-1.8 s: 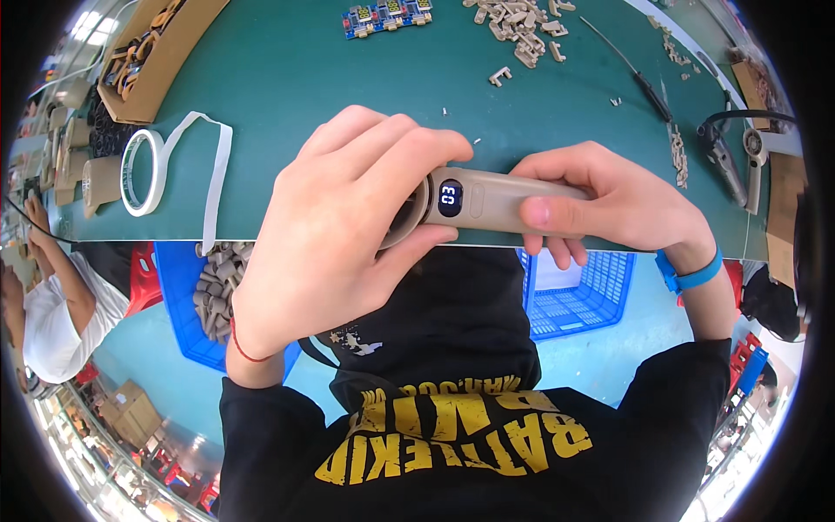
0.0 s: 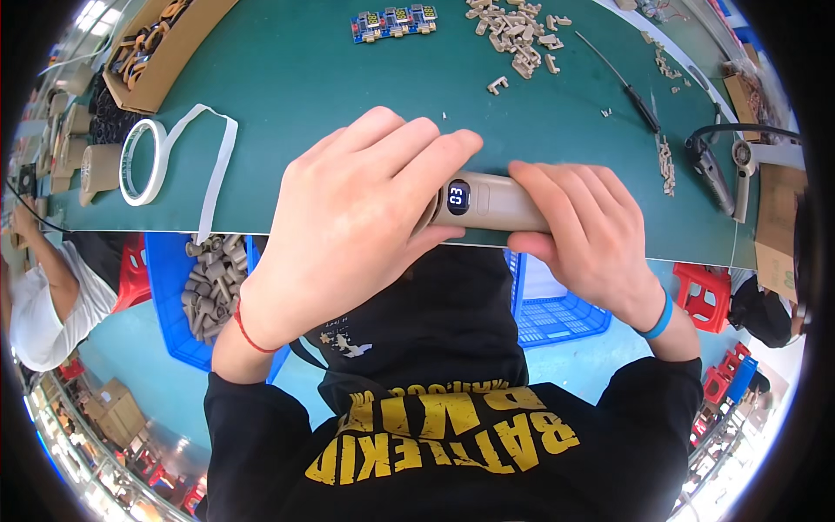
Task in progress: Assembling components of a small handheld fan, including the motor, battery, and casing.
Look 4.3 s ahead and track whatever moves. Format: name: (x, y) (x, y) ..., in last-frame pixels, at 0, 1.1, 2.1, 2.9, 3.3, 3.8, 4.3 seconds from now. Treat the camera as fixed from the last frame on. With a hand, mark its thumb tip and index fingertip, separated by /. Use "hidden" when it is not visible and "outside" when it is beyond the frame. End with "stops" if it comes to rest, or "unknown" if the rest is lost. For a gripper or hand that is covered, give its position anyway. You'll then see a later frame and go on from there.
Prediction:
beige handheld fan body: (433, 200) (432, 202) (429, 209) (415, 192) (435, 210) (437, 205) (384, 127)
beige handle cover with display window: (509, 204) (608, 193) (493, 209) (507, 239) (508, 257) (507, 259) (412, 225)
small beige switch button: (483, 198) hidden (583, 165) (583, 165) (583, 165) (583, 165) (574, 165)
left hand: (432, 225)/(474, 152) (440, 238)/(452, 174) (455, 250)/(472, 137) (456, 257)/(374, 62) (491, 288)/(412, 108) (533, 299)/(453, 122) (413, 201)/(449, 174)
right hand: (509, 246)/(521, 167) (603, 157)/(569, 161) (475, 238)/(451, 176) (499, 285)/(513, 211) (478, 292)/(509, 239) (483, 278)/(478, 261) (565, 177)/(575, 161)

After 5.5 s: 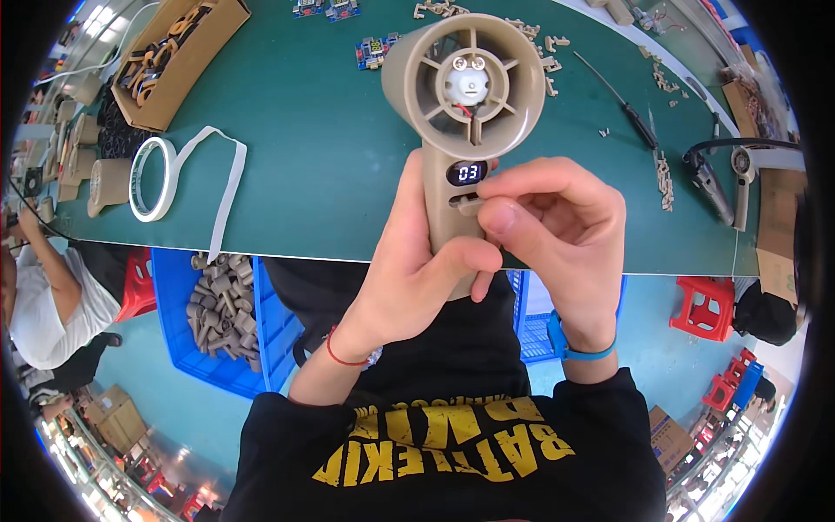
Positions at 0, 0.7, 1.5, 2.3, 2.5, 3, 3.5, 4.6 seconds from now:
beige handheld fan body: (463, 144) (467, 166) (479, 164) (473, 180) (474, 171) (476, 186) (472, 169) (464, 246)
beige handle cover with display window: (458, 224) (458, 233) (466, 234) (467, 261) (470, 258) (465, 260) (460, 250) (519, 291)
left hand: (501, 245)/(475, 155) (490, 237)/(468, 175) (496, 257)/(478, 175) (462, 238)/(474, 169) (467, 228)/(477, 167) (474, 243)/(473, 159) (466, 211)/(475, 155) (517, 330)/(388, 100)
right hand: (489, 217)/(481, 181) (486, 221)/(492, 201) (484, 236)/(494, 215) (486, 249)/(505, 201) (489, 242)/(508, 196) (486, 246)/(505, 204) (493, 239)/(504, 192) (499, 305)/(477, 259)

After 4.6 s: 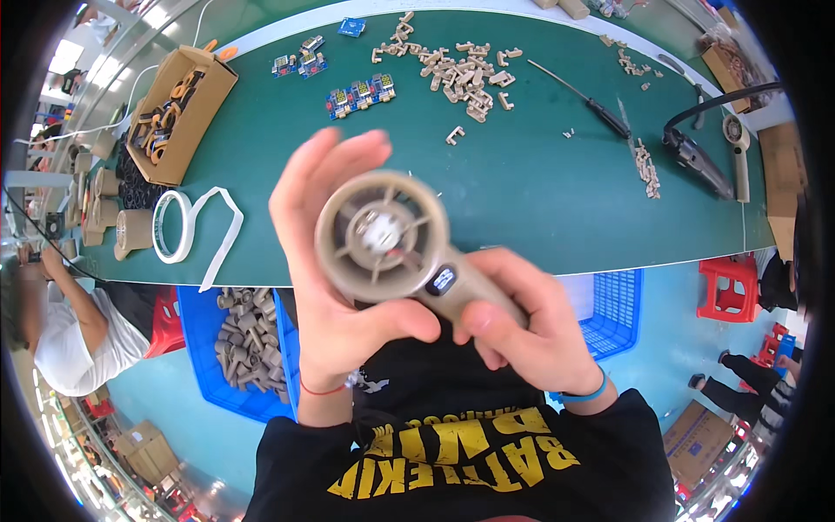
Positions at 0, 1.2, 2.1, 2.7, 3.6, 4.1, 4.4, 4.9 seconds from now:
beige handheld fan body: (417, 264) (419, 262) (431, 271) (417, 246) (426, 252) (420, 241) (425, 244) (408, 250)
beige handle cover with display window: (475, 299) (507, 226) (490, 237) (571, 237) (581, 206) (494, 278) (481, 284) (465, 284)
left hand: (454, 331)/(340, 149) (440, 295)/(373, 150) (448, 325)/(394, 153) (440, 275)/(374, 147) (453, 267)/(390, 155) (449, 284)/(371, 143) (444, 299)/(363, 147) (416, 312)/(352, 152)
right hand: (462, 314)/(448, 275) (484, 280)/(487, 227) (436, 286)/(459, 251) (554, 258)/(547, 185) (591, 161)/(549, 153) (474, 297)/(486, 229) (455, 295)/(473, 235) (434, 306)/(446, 252)

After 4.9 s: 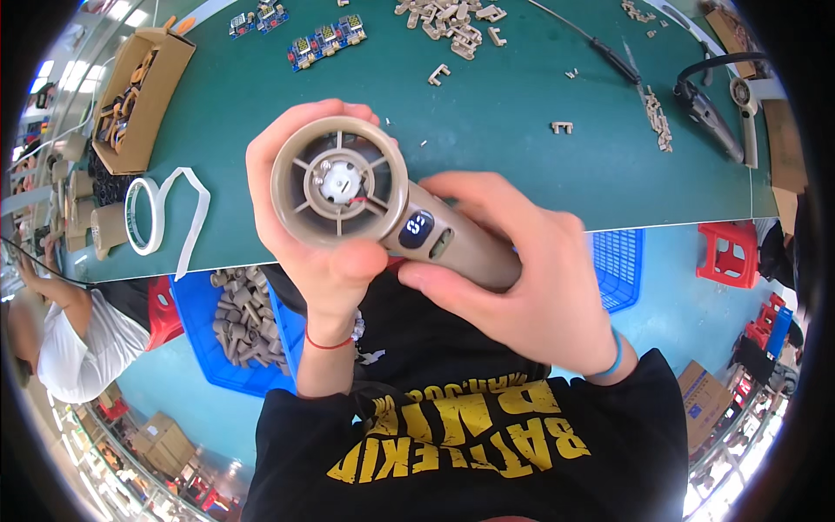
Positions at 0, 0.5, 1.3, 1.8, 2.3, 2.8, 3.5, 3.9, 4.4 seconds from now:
beige handheld fan body: (389, 213) (393, 251) (421, 216) (405, 186) (347, 131) (384, 121) (382, 129) (385, 135) (417, 150)
beige handle cover with display window: (459, 248) (455, 283) (487, 259) (449, 257) (374, 220) (393, 200) (389, 210) (388, 214) (410, 227)
small beige switch button: (562, 127) (562, 127) (562, 127) (562, 127) (551, 138) (435, 191) (397, 209) (369, 203) (380, 217)
left hand: (396, 296)/(317, 104) (434, 345)/(332, 113) (496, 282)/(345, 83) (418, 247)/(456, 182) (319, 174)/(413, 161) (251, 171)/(435, 133) (261, 186)/(430, 140) (268, 195)/(429, 141) (401, 214)/(423, 150)
right hand: (425, 275)/(435, 211) (410, 311)/(427, 292) (456, 288)/(456, 262) (476, 258)/(434, 245) (565, 142)/(568, 126) (472, 209)/(478, 169) (427, 222)/(441, 174) (430, 199)/(436, 173) (426, 222)/(441, 174)

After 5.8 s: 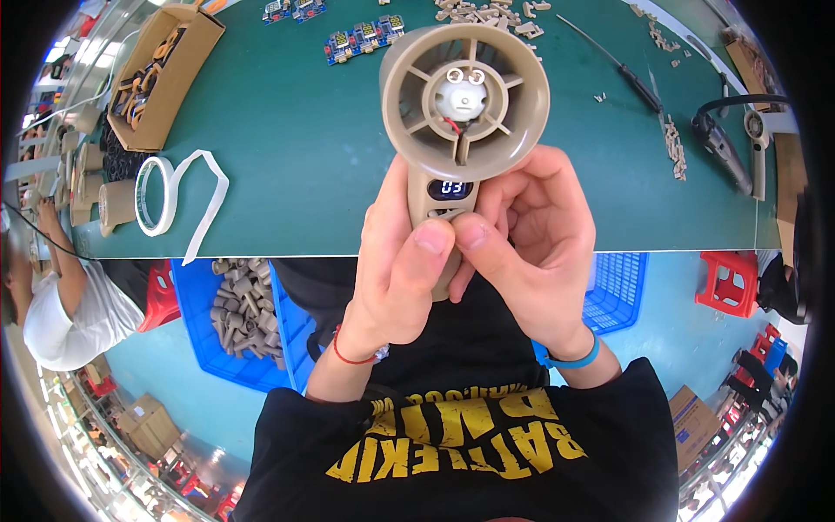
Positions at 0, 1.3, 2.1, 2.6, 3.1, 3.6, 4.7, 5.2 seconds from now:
beige handheld fan body: (454, 163) (472, 146) (455, 63) (422, 65) (398, 67) (409, 145) (457, 159) (449, 146)
beige handle cover with display window: (444, 235) (465, 217) hidden hidden hidden (406, 198) (440, 216) (442, 215)
small beige switch button: (446, 214) (475, 200) hidden hidden hidden hidden hidden hidden
left hand: (436, 215)/(451, 144) (487, 218)/(470, 150) (426, 156)/(449, 154) (431, 119)/(433, 117) (367, 138)/(401, 127) (436, 180)/(426, 143) (472, 200)/(467, 141) (452, 177)/(469, 144)
right hand: (457, 224)/(484, 161) (510, 217)/(499, 195) (445, 183)/(441, 156) (423, 187)/(406, 161) (443, 174)/(425, 157) (488, 197)/(475, 176) (519, 199)/(500, 185) (520, 204)/(510, 182)

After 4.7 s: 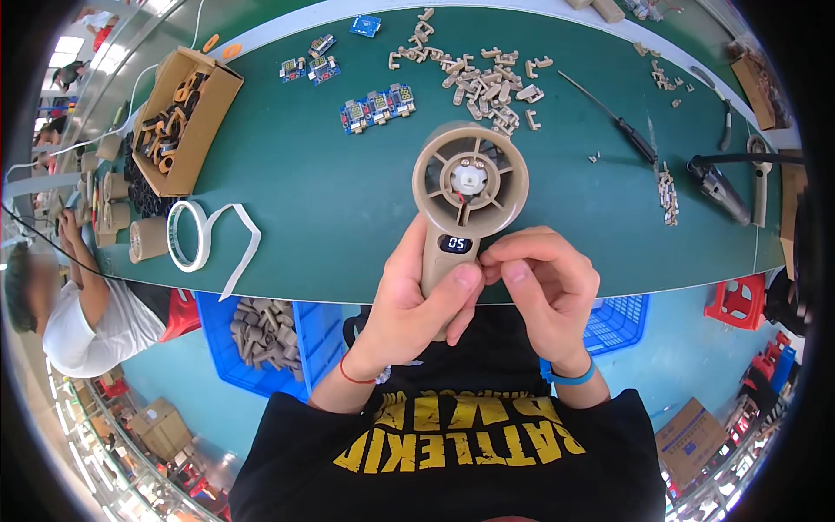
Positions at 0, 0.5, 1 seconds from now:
beige handheld fan body: (459, 227) (452, 220) (150, 397)
beige handle cover with display window: (444, 277) (444, 279) (232, 428)
left hand: (470, 266)/(469, 207) (452, 254)/(470, 211) (227, 420)/(268, 405)

